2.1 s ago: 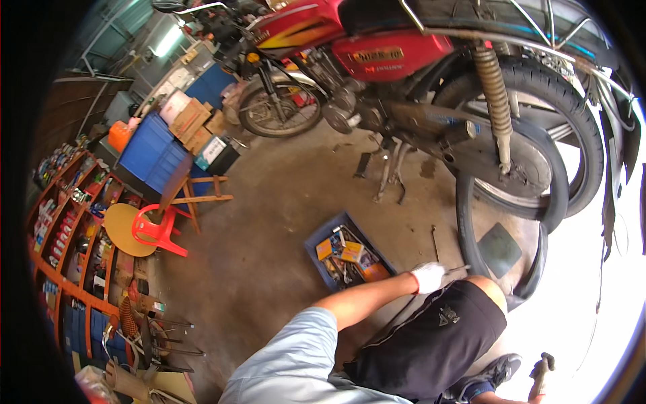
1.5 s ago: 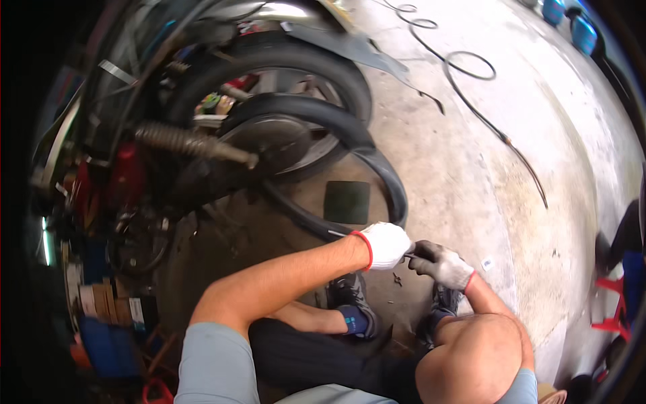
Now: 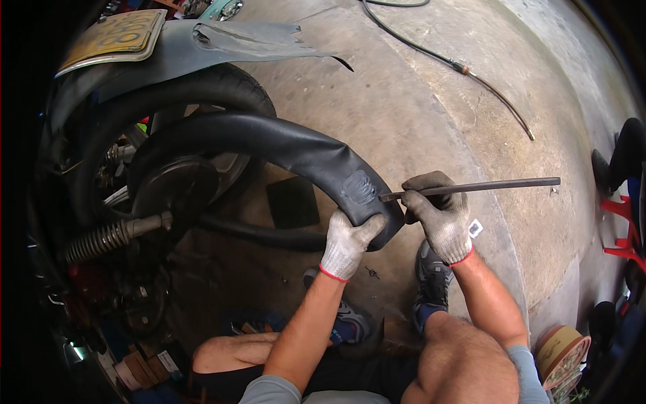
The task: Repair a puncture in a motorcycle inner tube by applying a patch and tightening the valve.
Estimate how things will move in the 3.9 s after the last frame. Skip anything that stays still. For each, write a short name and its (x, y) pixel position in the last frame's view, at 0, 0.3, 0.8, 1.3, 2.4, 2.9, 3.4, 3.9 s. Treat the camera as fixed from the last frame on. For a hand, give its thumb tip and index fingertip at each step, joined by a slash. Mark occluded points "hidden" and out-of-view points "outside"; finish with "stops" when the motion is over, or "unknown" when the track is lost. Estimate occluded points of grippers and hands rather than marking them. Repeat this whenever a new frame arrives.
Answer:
long metal file: (469, 187) (461, 187) (462, 182) (463, 184) (465, 183) (460, 182) (453, 175) (459, 172)
right hand: (407, 196)/(407, 188) (393, 198)/(394, 190) (396, 194)/(397, 188) (398, 196)/(399, 191) (398, 194)/(400, 186) (392, 194)/(394, 186) (391, 192)/(393, 185) (391, 188)/(394, 182)

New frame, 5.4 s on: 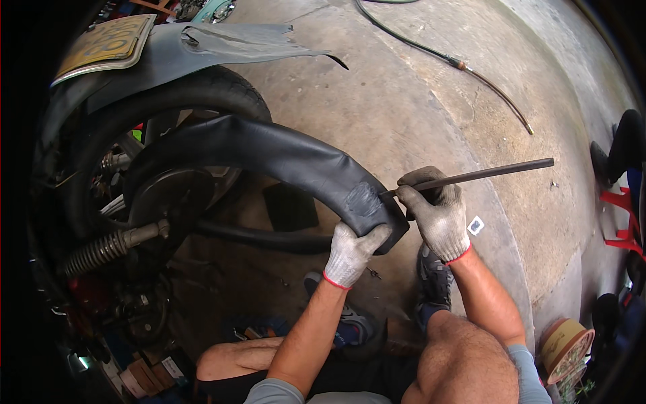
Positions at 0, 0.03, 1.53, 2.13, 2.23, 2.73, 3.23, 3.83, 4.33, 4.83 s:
long metal file: (469, 176) (465, 177) (440, 170) (446, 171) (457, 170) (455, 178) (463, 180) (463, 177) (453, 166) (464, 183)
right hand: (397, 195)/(397, 189) (399, 193)/(400, 188) (367, 202)/(368, 193) (380, 196)/(381, 189) (384, 190)/(386, 183) (392, 200)/(392, 194) (398, 197)/(399, 190) (394, 190)/(395, 184) (391, 186)/(390, 181) (400, 197)/(400, 192)

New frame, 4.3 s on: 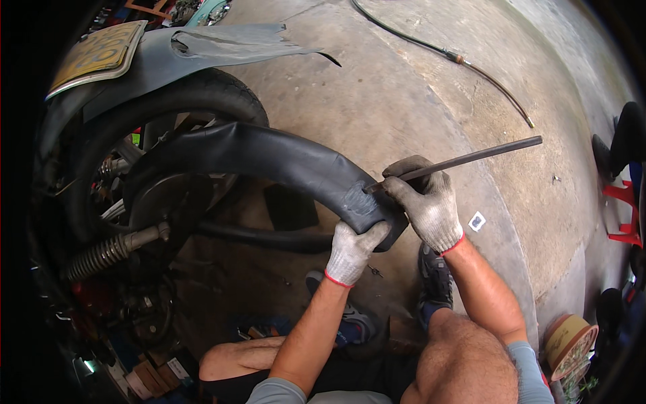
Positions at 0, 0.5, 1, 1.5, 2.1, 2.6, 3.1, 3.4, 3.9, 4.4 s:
long metal file: (454, 162) (466, 179) (461, 176) (453, 170) (442, 172) (454, 170) (452, 170) (455, 183) (465, 183) (457, 183)
right hand: (391, 183)/(390, 178) (400, 194)/(400, 188) (393, 195)/(394, 189) (384, 190)/(385, 183) (373, 197)/(372, 188) (383, 188)/(383, 180) (386, 192)/(385, 184) (395, 200)/(395, 193) (401, 192)/(402, 186) (391, 195)/(392, 186)

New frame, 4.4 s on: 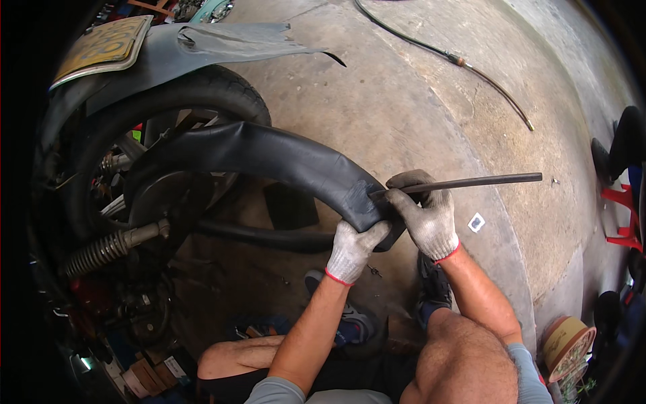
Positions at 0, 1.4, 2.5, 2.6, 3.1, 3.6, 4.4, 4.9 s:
long metal file: (456, 184) (458, 178) (384, 221) (388, 210) (249, 252) (235, 337) hidden hidden
black rubber inner tube: (291, 156) (295, 157) (225, 129) stops
left hand: (387, 224)/(384, 208) (388, 224)/(385, 206) (387, 214)/(395, 214) (386, 220)/(393, 221) (244, 260)/(243, 251) (241, 347)/(242, 343) (269, 339)/(270, 340) (260, 339)/(255, 333)
right hand: (391, 196)/(392, 186) (390, 183)/(390, 175) (415, 243)/(415, 239) (453, 228)/(456, 219) (475, 225)/(488, 213) (456, 213)/(459, 207) (504, 157)/(503, 154) (506, 151)/(500, 148)

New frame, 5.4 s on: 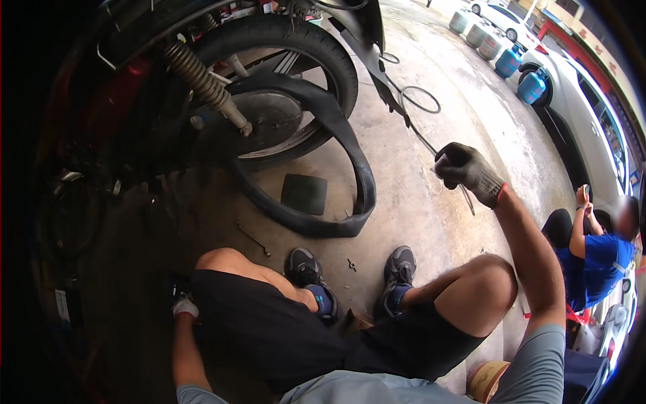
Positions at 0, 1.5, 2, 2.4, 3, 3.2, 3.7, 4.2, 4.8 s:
small square tire patch: (442, 162) (352, 138) (350, 144) (351, 146) (354, 148) (352, 146) (350, 141) (351, 147) (352, 149)
left hand: (194, 303)/(184, 295) (343, 137)/(344, 140) (343, 141)/(344, 145) (345, 144)/(346, 148) (348, 144)/(348, 147) (344, 143)/(345, 145) (340, 143)/(339, 146) (341, 145)/(340, 146) (344, 147)/(345, 150)
right hand: (439, 169)/(438, 166) (370, 143)/(362, 144) (369, 144)/(361, 147) (368, 147)/(364, 153) (371, 150)/(366, 154) (369, 151)/(361, 153) (366, 156)/(359, 157) (363, 160)/(359, 160) (362, 161)/(355, 158)

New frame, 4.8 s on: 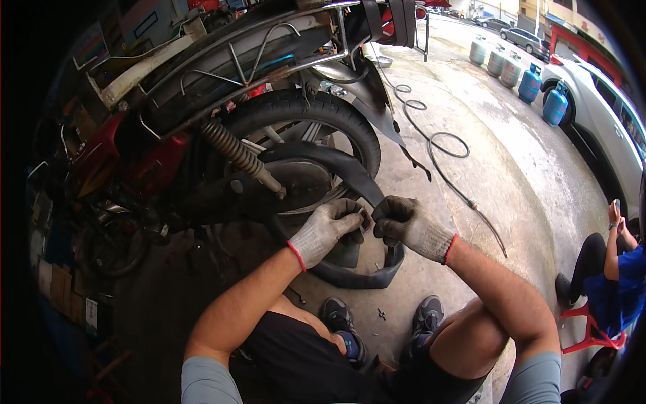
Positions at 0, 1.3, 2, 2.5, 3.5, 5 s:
patch backing foil: hidden hidden hidden hidden (379, 214) (416, 295)
left hand: (363, 216)/(367, 217) (369, 222)/(370, 219) (371, 220)/(370, 220) (372, 222)/(370, 223) (367, 216)/(370, 216) (345, 214)/(350, 216)
right hand: (378, 226)/(375, 224) (377, 225)/(378, 222) (380, 225)/(379, 222) (380, 227)/(380, 224) (384, 215)/(377, 216) (420, 297)/(421, 289)

